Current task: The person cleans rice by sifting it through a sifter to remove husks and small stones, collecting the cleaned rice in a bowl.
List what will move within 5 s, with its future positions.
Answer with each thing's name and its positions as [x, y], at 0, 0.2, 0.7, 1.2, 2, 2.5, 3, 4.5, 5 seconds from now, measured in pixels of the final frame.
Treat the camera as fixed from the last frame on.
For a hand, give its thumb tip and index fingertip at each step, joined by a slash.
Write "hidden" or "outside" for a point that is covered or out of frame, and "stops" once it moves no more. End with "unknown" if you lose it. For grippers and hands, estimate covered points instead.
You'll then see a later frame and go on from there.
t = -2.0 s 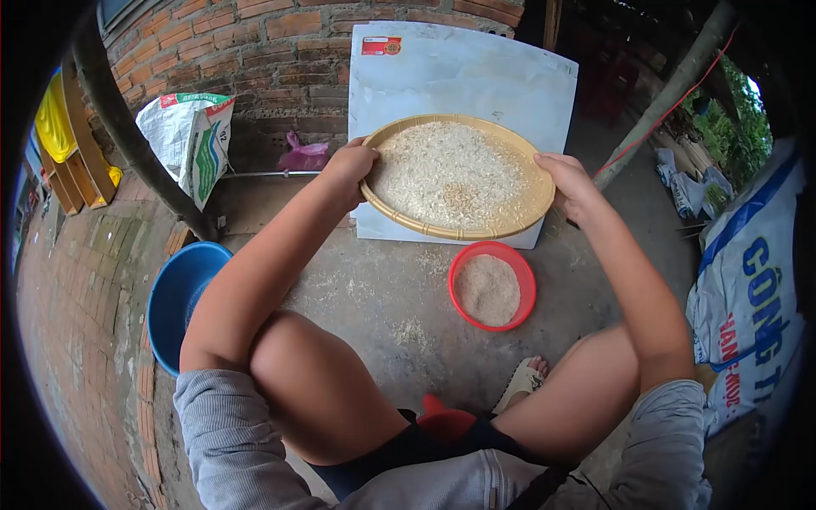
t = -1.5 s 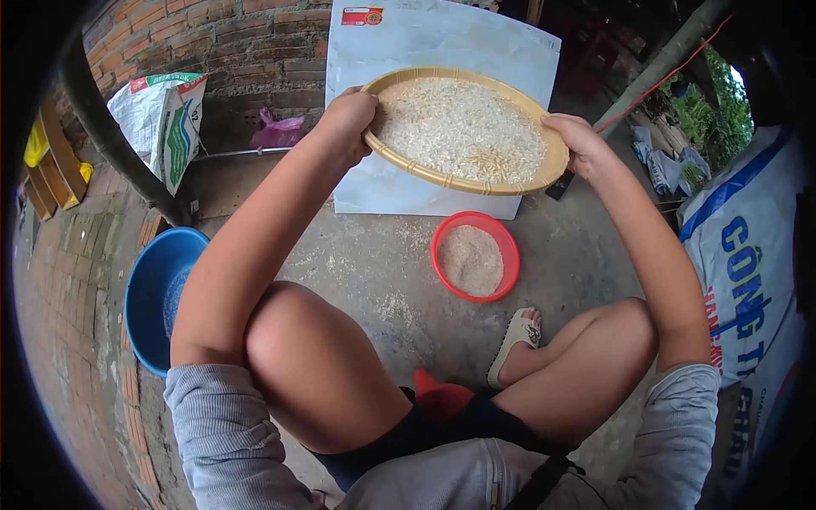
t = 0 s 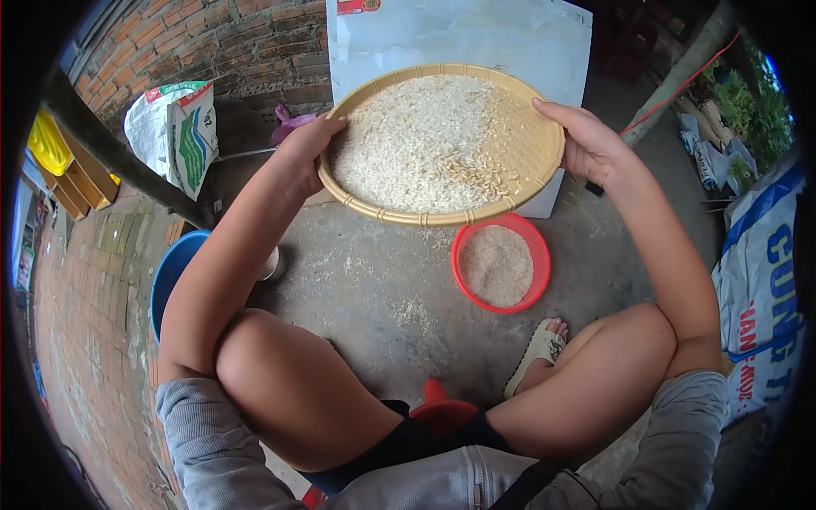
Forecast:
round woven bamboo sifter: [441, 144] [465, 147] [421, 145] [442, 139] [424, 150] [430, 153] [403, 153] [389, 275] [389, 275]
left hand: [350, 122]/[360, 116] [363, 107]/[368, 104] [321, 109]/[335, 107] [335, 112]/[342, 107] [323, 115]/[335, 112] [326, 131]/[335, 130] [311, 128]/[322, 125] [395, 294]/[396, 279] [413, 305]/[409, 300]
right hand: [536, 104]/[524, 114] [538, 117]/[524, 127] [527, 114]/[512, 125] [531, 105]/[515, 118] [509, 111]/[494, 133] [516, 106]/[498, 126] [495, 118]/[484, 135] [428, 261]/[436, 249] [428, 267]/[431, 256]

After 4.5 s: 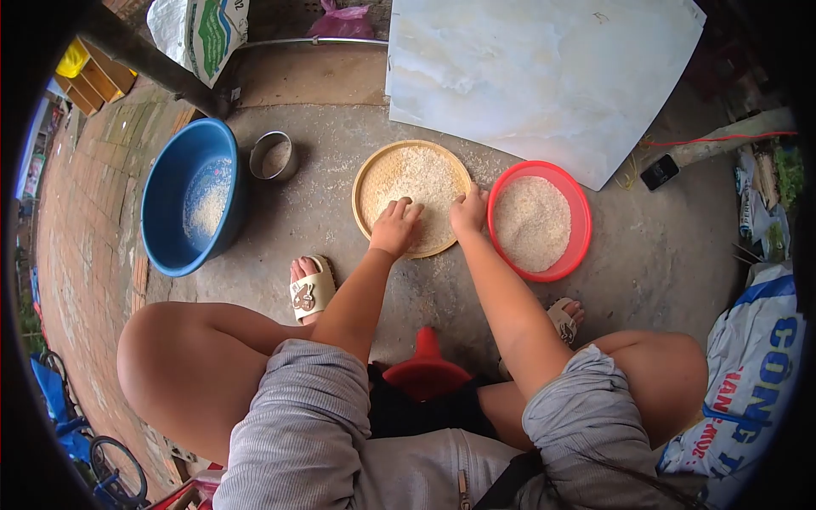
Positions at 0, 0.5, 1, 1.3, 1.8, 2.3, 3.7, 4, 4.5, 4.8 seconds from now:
small round metal bowl: [274, 157] [274, 157] [274, 157] [274, 157] [274, 157] [274, 157] [349, 128] [307, 155] [300, 157] [300, 157]
left hand: [416, 223]/[421, 207] [431, 241]/[429, 234] [423, 143]/[419, 158] [429, 119]/[430, 133] [422, 123]/[429, 138] [303, 149]/[312, 154] [338, 142]/[335, 154] [307, 167]/[317, 176] [400, 165]/[394, 145] [404, 176]/[407, 162]
right hand: [462, 196]/[473, 185] [460, 202]/[467, 191] [455, 171]/[438, 174] [427, 145]/[427, 144] [418, 128]/[407, 122] [410, 157]/[397, 158] [422, 111]/[414, 113] [440, 181]/[438, 174] [442, 192]/[437, 185] [447, 192]/[441, 187]

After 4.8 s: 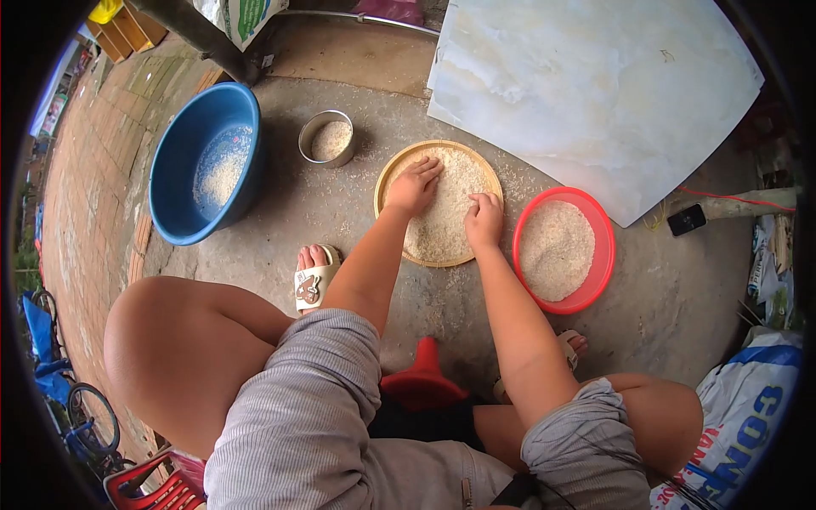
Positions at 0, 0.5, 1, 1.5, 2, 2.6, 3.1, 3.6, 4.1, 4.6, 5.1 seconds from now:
left hand: [435, 178]/[440, 164] [425, 182]/[427, 180] [440, 159]/[455, 162] [403, 153]/[419, 146] [338, 133]/[329, 125] [444, 200]/[451, 192] [437, 168]/[443, 150] [441, 191]/[439, 188] [461, 214]/[461, 205] [491, 207]/[490, 203] [456, 214]/[452, 207]
right hand: [477, 204]/[472, 197] [475, 194]/[468, 193] [463, 165]/[448, 164] [444, 192]/[456, 174] [481, 206]/[487, 195] [486, 208]/[484, 205] [488, 183]/[472, 177] [488, 200]/[471, 201] [500, 200]/[496, 208] [493, 195]/[482, 198] [497, 204]/[493, 214]

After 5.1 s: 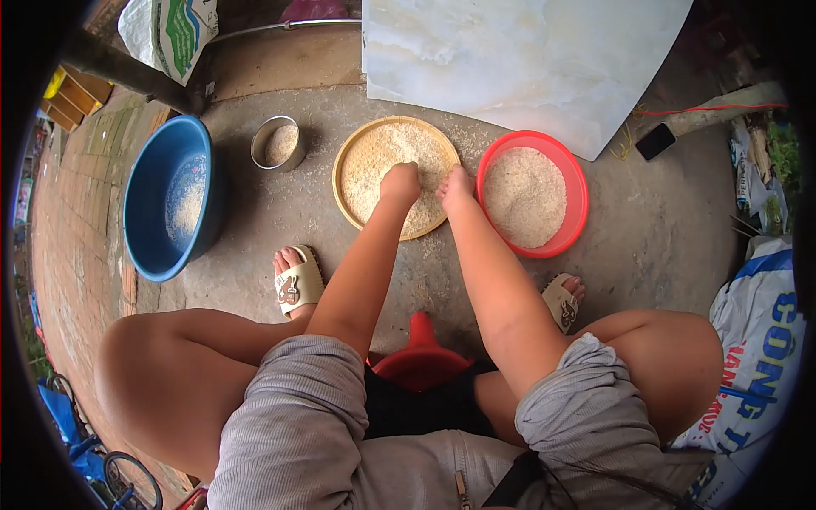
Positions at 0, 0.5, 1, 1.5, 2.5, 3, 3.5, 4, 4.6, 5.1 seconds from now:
left hand: [416, 184]/[409, 178] [437, 155]/[429, 142] [391, 152]/[407, 151] [291, 117]/[301, 106] [354, 148]/[360, 146] [369, 157]/[373, 151] [375, 137]/[393, 128] [295, 116]/[303, 123] [316, 118]/[316, 115] [373, 169]/[377, 158]
right hand: [453, 164]/[452, 175] [446, 154]/[431, 155] [389, 155]/[394, 159] [425, 155]/[425, 154] [400, 137]/[387, 125] [418, 147]/[409, 141] [388, 157]/[384, 150] [421, 177]/[425, 160] [413, 165]/[426, 144] [416, 172]/[424, 148]

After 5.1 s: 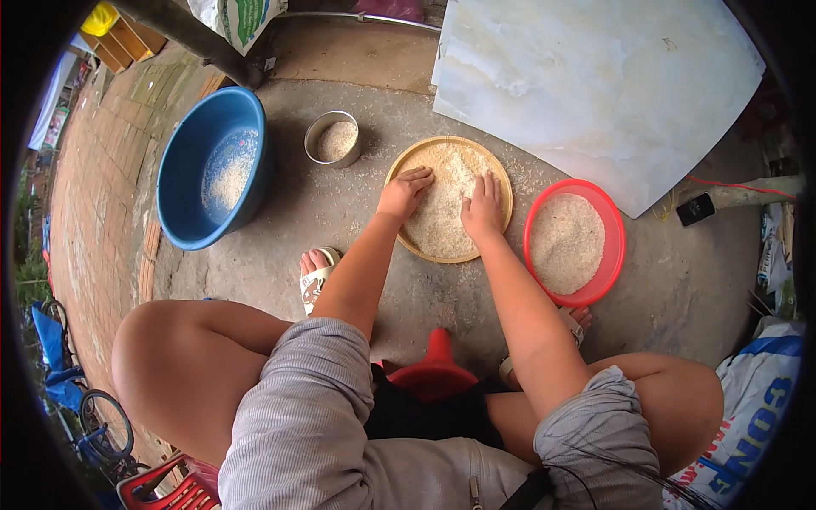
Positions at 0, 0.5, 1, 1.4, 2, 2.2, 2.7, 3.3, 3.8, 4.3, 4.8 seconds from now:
left hand: [428, 187]/[434, 176] [411, 199]/[412, 197] [464, 184]/[457, 177] [446, 214]/[436, 207] [474, 216]/[474, 214] [471, 248]/[473, 246] [466, 200]/[468, 193] [444, 256]/[456, 256] [461, 213]/[462, 208] [462, 198]/[463, 193] [474, 202]/[474, 195]
right hand: [469, 199]/[482, 176] [464, 201]/[477, 183] [486, 177]/[468, 176] [497, 187]/[477, 190] [505, 183]/[500, 189] [512, 185]/[506, 193] [481, 187]/[465, 195] [502, 190]/[495, 193] [489, 186]/[475, 190] [501, 181]/[501, 192] [500, 187]/[492, 190]

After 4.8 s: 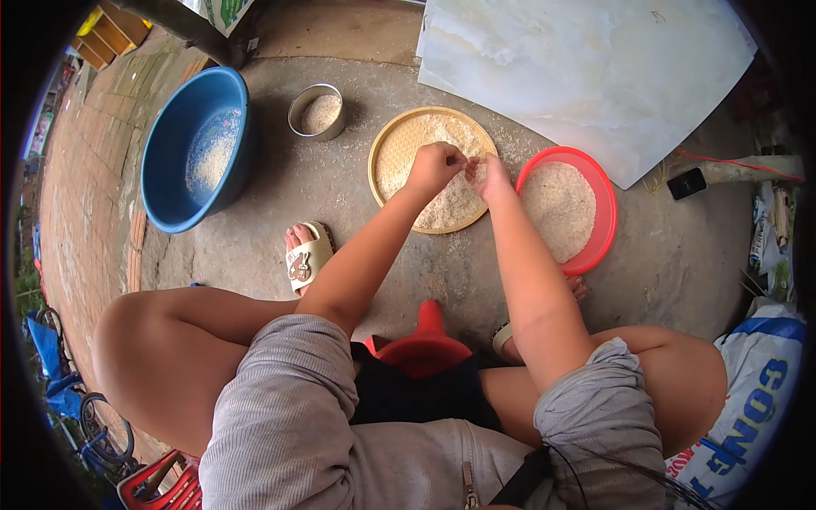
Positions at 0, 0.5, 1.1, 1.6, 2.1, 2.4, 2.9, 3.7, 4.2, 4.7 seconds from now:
left hand: [462, 167]/[461, 160] [470, 192]/[472, 185] [491, 148]/[494, 135] [485, 186]/[486, 183] [464, 170]/[466, 164] [491, 151]/[496, 142] [463, 126]/[486, 123] [438, 132]/[452, 137] [471, 121]/[470, 138] [497, 137]/[505, 149]
right hand: [488, 154]/[480, 157] [500, 142]/[497, 154] [495, 135]/[487, 139] [507, 133]/[505, 144] [489, 142]/[481, 147] [484, 138]/[479, 137] [477, 129]/[473, 134] [468, 143]/[480, 116] [452, 195]/[460, 176] [470, 182]/[474, 169]

